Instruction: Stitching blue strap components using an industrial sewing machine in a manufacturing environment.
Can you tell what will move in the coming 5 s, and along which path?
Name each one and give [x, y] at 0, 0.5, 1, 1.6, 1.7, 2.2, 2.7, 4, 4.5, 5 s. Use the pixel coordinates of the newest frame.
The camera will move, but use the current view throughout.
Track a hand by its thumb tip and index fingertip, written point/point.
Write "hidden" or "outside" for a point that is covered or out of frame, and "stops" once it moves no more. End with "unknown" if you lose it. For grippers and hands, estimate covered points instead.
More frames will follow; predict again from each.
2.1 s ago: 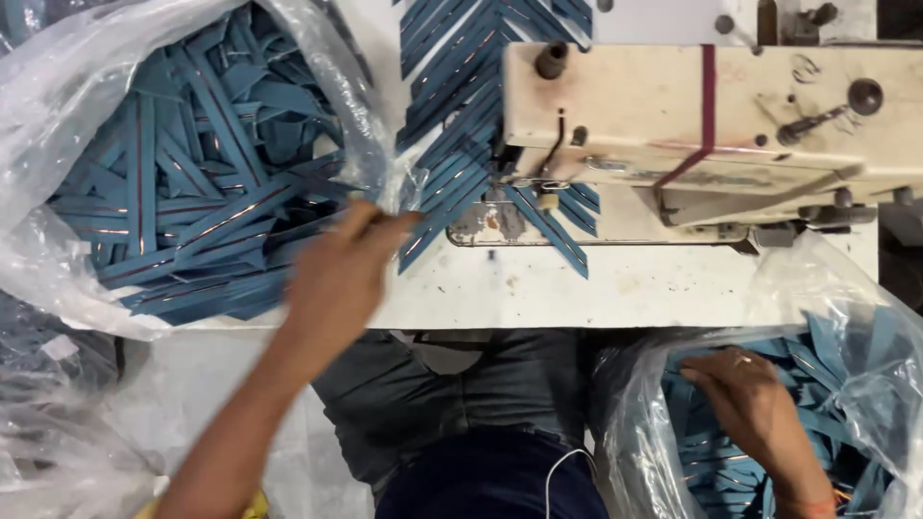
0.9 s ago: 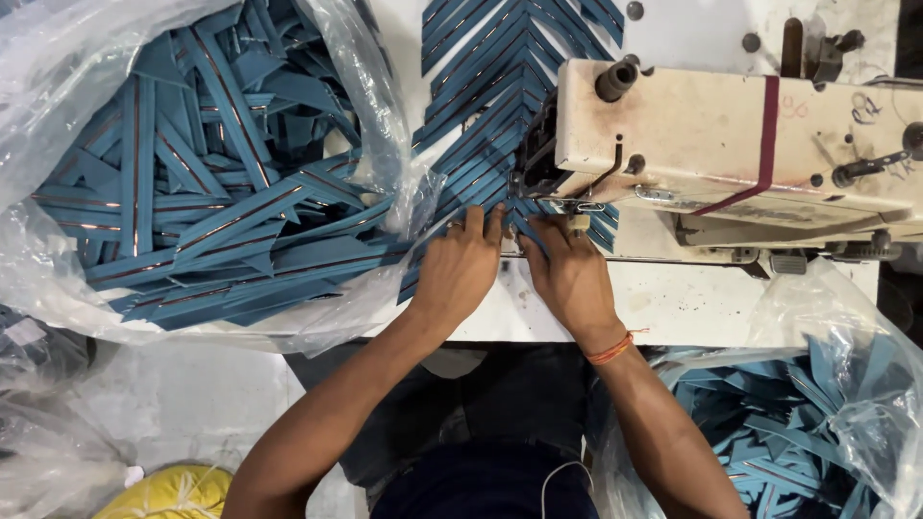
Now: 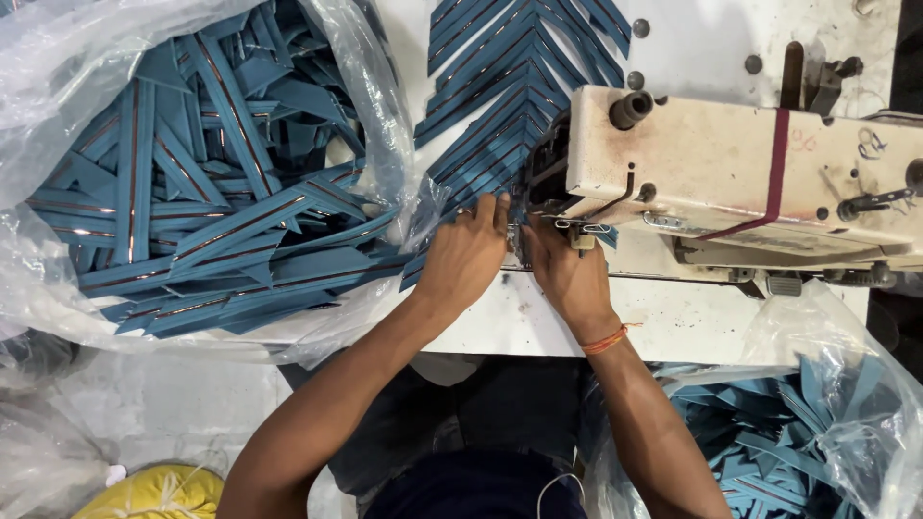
chevron chain of stitched blue straps: [505, 108] [508, 146] [508, 146] [508, 146] [508, 146] [508, 146] [508, 146] [511, 115] [501, 146] [501, 146]
short blue strap: [555, 226] [565, 262] hidden hidden hidden hidden hidden hidden hidden hidden
long blue striped strap: hidden hidden [331, 169] [420, 227] [493, 253] [461, 250] [457, 252] [454, 227] hidden hidden
short blue strap: hidden hidden hidden hidden [689, 430] [625, 317] [555, 246] [563, 237] hidden hidden
long blue striped strap: hidden hidden hidden hidden hidden hidden hidden hidden [349, 227] [456, 262]
left hand: [492, 224]/[496, 190] [427, 235]/[428, 216] [337, 218]/[323, 211] [406, 249]/[413, 212] [468, 261]/[477, 240] [480, 260]/[500, 231] [489, 254]/[503, 223] [500, 231]/[501, 202] [352, 241]/[344, 230] [476, 276]/[474, 256]
right hand: [527, 234]/[532, 219] [628, 310]/[636, 289] [724, 438]/[724, 432] [688, 455]/[672, 413] [691, 460]/[663, 419] [645, 344]/[646, 309] [538, 262]/[542, 236] [555, 258]/[564, 231] [742, 444]/[744, 433] [691, 399]/[691, 379]

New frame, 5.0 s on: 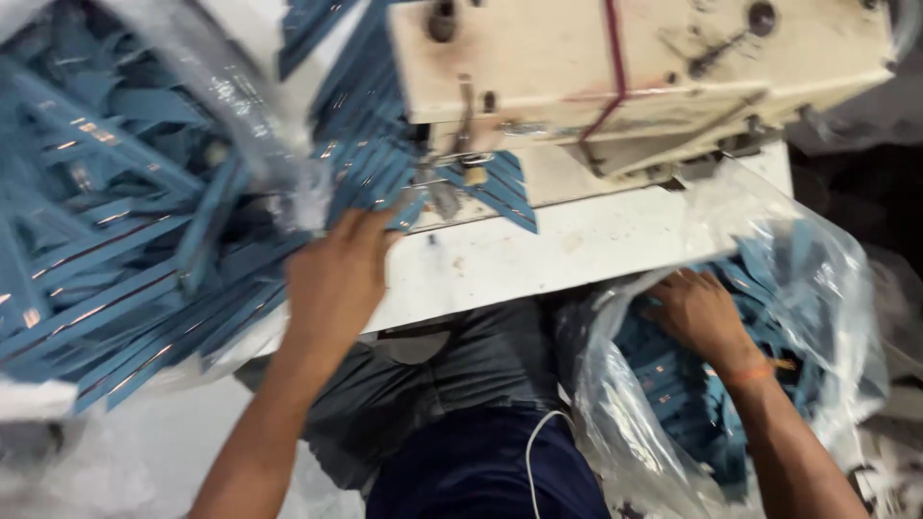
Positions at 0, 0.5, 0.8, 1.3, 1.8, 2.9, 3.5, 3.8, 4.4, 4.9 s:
chevron chain of stitched blue straps: [368, 108] [368, 108] [368, 108] [368, 108] [366, 72] [368, 99] [368, 99] [368, 99] [368, 99] [358, 75]
short blue strap: hidden [636, 297] [473, 188] [467, 190] [475, 183] [498, 202] hidden hidden hidden hidden
long blue striped strap: hidden [227, 209] [227, 209] [227, 209] [227, 209] [250, 176] [394, 230] [388, 236] [385, 241] [381, 230]
short blue strap: hidden hidden hidden hidden hidden [656, 301] [581, 302] [480, 199] [470, 194] [461, 186]
left hand: [391, 235]/[385, 216] [411, 215]/[410, 192] [410, 217]/[413, 187] [409, 217]/[411, 177] [408, 208]/[412, 168] [271, 188]/[233, 168] [408, 228]/[415, 188] [419, 221]/[420, 187] [415, 222]/[416, 183] [417, 211]/[411, 194]
right hand: [655, 313]/[650, 294] [671, 314]/[638, 286] [495, 219]/[478, 192] [460, 213]/[457, 186] [459, 202]/[454, 177] [640, 305]/[655, 294] [634, 318]/[617, 286] [500, 229]/[490, 205] [478, 223]/[457, 182] [466, 210]/[445, 178]

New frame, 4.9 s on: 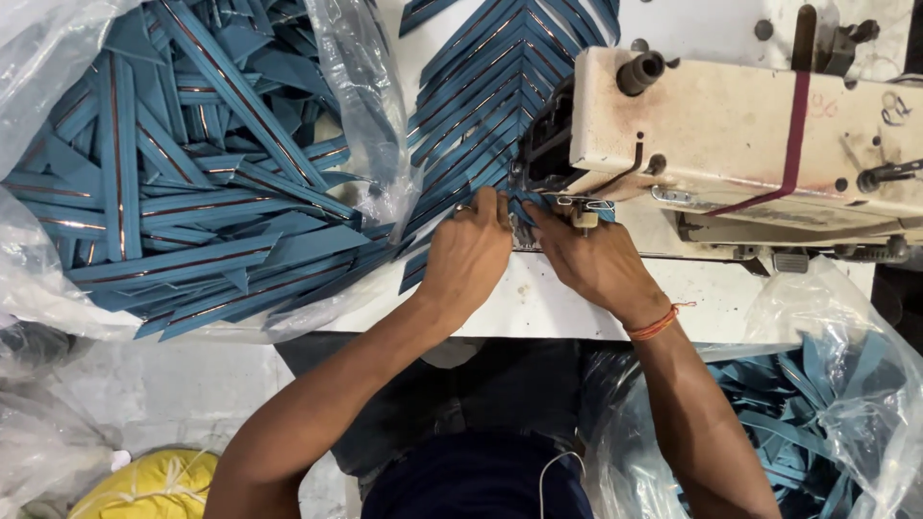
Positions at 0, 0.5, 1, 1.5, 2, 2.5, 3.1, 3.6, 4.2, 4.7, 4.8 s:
chevron chain of stitched blue straps: [498, 94] [496, 91] [503, 81] [496, 118] [496, 118] [496, 118] [496, 118] [492, 96] [499, 88] [490, 120] [490, 120]
long blue striped strap: [447, 238] [449, 230] [450, 209] hidden hidden hidden hidden hidden hidden hidden hidden
long blue striped strap: hidden hidden hidden [246, 123] [464, 221] [443, 230] [449, 237] [446, 224] [456, 208] hidden hidden
short blue strap: hidden hidden hidden hidden [714, 386] [575, 249] [576, 251] [576, 246] [568, 221] hidden hidden
left hand: [490, 227]/[487, 209] [487, 219]/[497, 182] [500, 208]/[503, 173] [271, 187]/[294, 169] [485, 239]/[501, 211] [484, 234]/[495, 195] [484, 235]/[494, 194] [485, 222]/[491, 185] [497, 206]/[502, 168] [269, 158]/[282, 138] [232, 159]/[228, 134]
right hand: [543, 241]/[531, 205] [548, 228]/[535, 201] [551, 224]/[554, 198] [728, 395]/[721, 381] [700, 385]/[701, 370] [547, 236]/[536, 217] [536, 242]/[523, 216] [539, 230]/[523, 207] [548, 239]/[535, 215] [729, 397]/[727, 385] [708, 386]/[698, 371]

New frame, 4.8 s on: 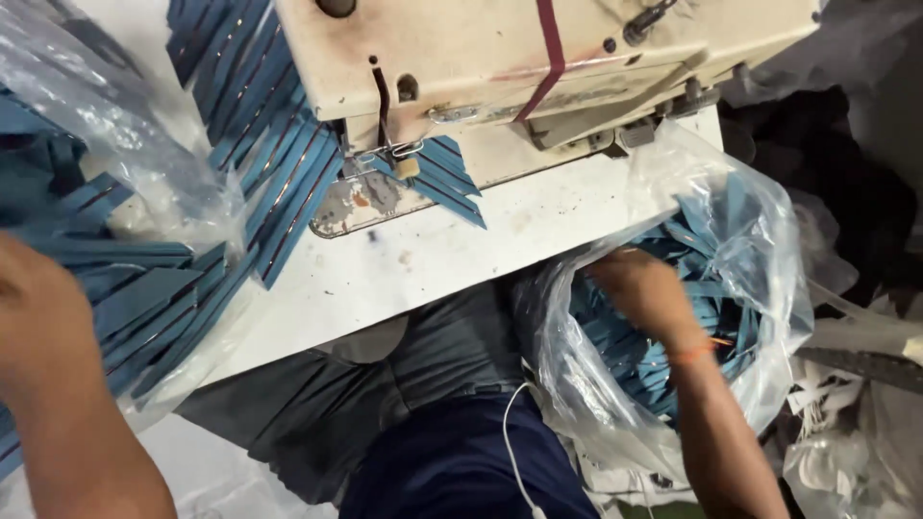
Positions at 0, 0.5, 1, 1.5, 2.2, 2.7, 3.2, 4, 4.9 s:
chevron chain of stitched blue straps: [267, 123] [267, 123] [267, 123] [267, 123] [260, 89] [271, 77] [279, 86] stops
long blue striped strap: hidden [304, 230] [317, 247] [312, 247] [309, 230] [307, 218] [305, 241] [305, 241] hidden
short blue strap: hidden [601, 275] [530, 217] [393, 199] [398, 188] [407, 187] [413, 197] [413, 197] hidden
long blue striped strap: hidden hidden hidden [94, 244] [94, 244] [94, 244] [109, 249] [121, 218] [311, 236]
left hand: [20, 257]/[3, 233] [312, 236]/[320, 212] [346, 241]/[343, 198] [345, 235]/[338, 191] [343, 215]/[332, 174] [337, 202]/[327, 160] [124, 266]/[127, 243] [113, 235]/[107, 226] [343, 215]/[342, 185]
right hand: [608, 280]/[597, 271] [590, 284]/[595, 263] [538, 239]/[533, 213] [386, 216]/[381, 192] [377, 203]/[369, 183] [378, 192]/[376, 175] [603, 284]/[597, 260] [632, 279]/[623, 263] [431, 210]/[429, 187]

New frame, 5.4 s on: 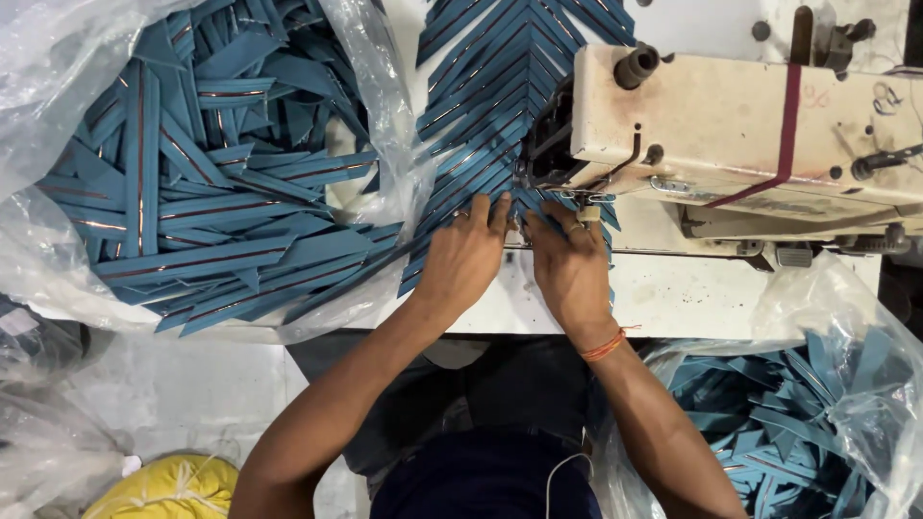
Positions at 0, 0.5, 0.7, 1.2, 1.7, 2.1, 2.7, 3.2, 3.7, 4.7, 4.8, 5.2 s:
chevron chain of stitched blue straps: [502, 98] [501, 99] [505, 91] [511, 80] [495, 108] [495, 108] [495, 108] [495, 108] [499, 100] [503, 124] stops
long blue striped strap: [447, 242] [447, 237] [449, 231] [450, 213] hidden hidden hidden hidden hidden hidden hidden hidden
long blue striped strap: hidden hidden hidden hidden [308, 161] [480, 228] [446, 242] [444, 235] [440, 224] hidden hidden hidden
short blue strap: hidden hidden hidden hidden hidden [702, 395] [562, 225] [545, 219] [550, 213] hidden hidden hidden
left hand: [489, 233]/[500, 193] [487, 226]/[498, 186] [489, 221]/[498, 179] [493, 208]/[498, 171] [307, 180]/[297, 165] [477, 242]/[496, 212] [490, 232]/[498, 203] [491, 227]/[497, 192] [490, 210]/[498, 178] [294, 184]/[289, 183] [281, 178]/[278, 183] [336, 163]/[324, 159]
right hand: [536, 236]/[529, 219] [534, 228]/[527, 211] [532, 217]/[529, 205] [530, 210]/[536, 200] [714, 388]/[707, 371] [685, 415]/[678, 392] [583, 256]/[577, 231] [529, 235]/[529, 212] [529, 221]/[527, 202] [722, 397]/[717, 379] [701, 406]/[691, 377] [705, 423]/[711, 410]

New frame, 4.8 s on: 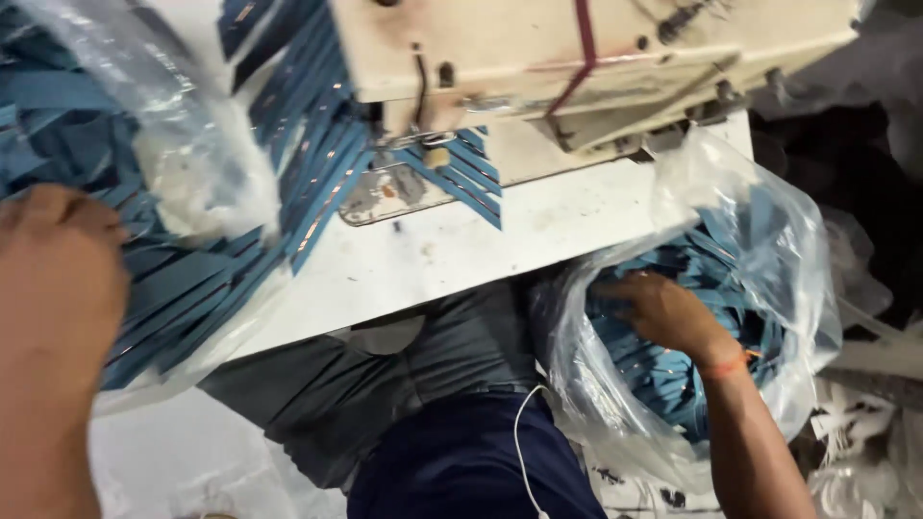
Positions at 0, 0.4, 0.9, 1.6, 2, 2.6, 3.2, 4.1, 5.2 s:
chevron chain of stitched blue straps: [310, 115] [310, 115] [310, 115] [310, 115] [310, 115] [292, 68] [296, 63] [308, 80] [289, 62]
long blue striped strap: hidden [108, 179] [309, 218] [332, 238] [332, 241] [328, 225] [327, 202] hidden hidden
short blue strap: hidden hidden [630, 275] [437, 184] [424, 189] [421, 177] hidden hidden hidden
long blue striped strap: hidden hidden hidden hidden hidden hidden hidden [289, 192] [326, 227]
short blue strap: hidden hidden hidden hidden hidden hidden hidden [634, 304] [441, 188]
left hand: [113, 229]/[112, 235] [142, 192]/[123, 193] [352, 216]/[345, 190] [391, 213]/[376, 181] [371, 219]/[366, 177] [365, 202]/[359, 160] [368, 181]/[363, 143] [305, 197]/[290, 162] [368, 196]/[361, 164]
right hand: [625, 311]/[610, 288] [630, 325]/[633, 312] [623, 292]/[628, 276] [429, 210]/[415, 185] [415, 208]/[405, 185] [415, 195]/[398, 173] [421, 183]/[409, 161] [623, 310]/[625, 300] [402, 192]/[397, 167]

